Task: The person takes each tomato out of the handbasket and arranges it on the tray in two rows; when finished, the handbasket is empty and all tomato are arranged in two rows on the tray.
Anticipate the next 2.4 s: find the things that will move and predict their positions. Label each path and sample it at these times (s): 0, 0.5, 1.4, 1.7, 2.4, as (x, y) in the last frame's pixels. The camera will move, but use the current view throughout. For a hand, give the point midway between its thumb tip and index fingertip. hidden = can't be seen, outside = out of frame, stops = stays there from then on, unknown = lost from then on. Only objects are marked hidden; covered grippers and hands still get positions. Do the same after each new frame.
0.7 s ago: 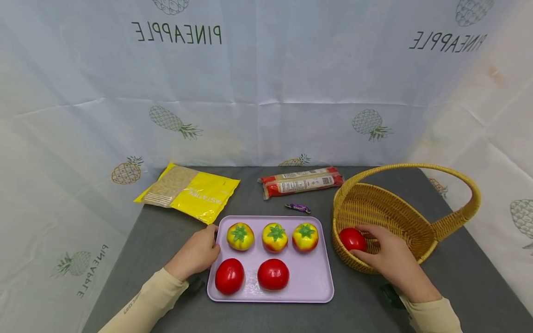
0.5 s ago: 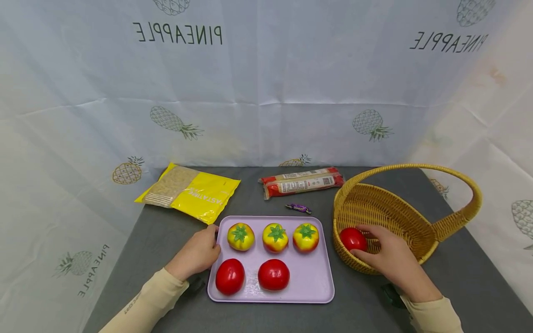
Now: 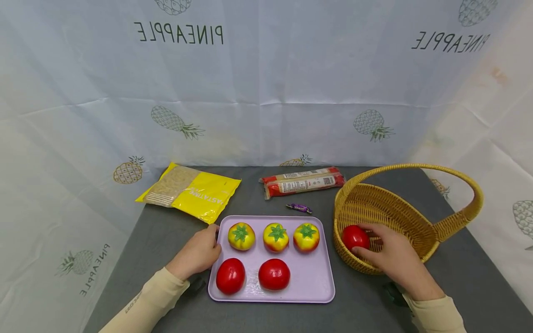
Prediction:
red tomato: (355, 239) (360, 231) (316, 270) stops
right hand: (358, 242) (361, 236) (315, 277) (313, 281) (312, 281)

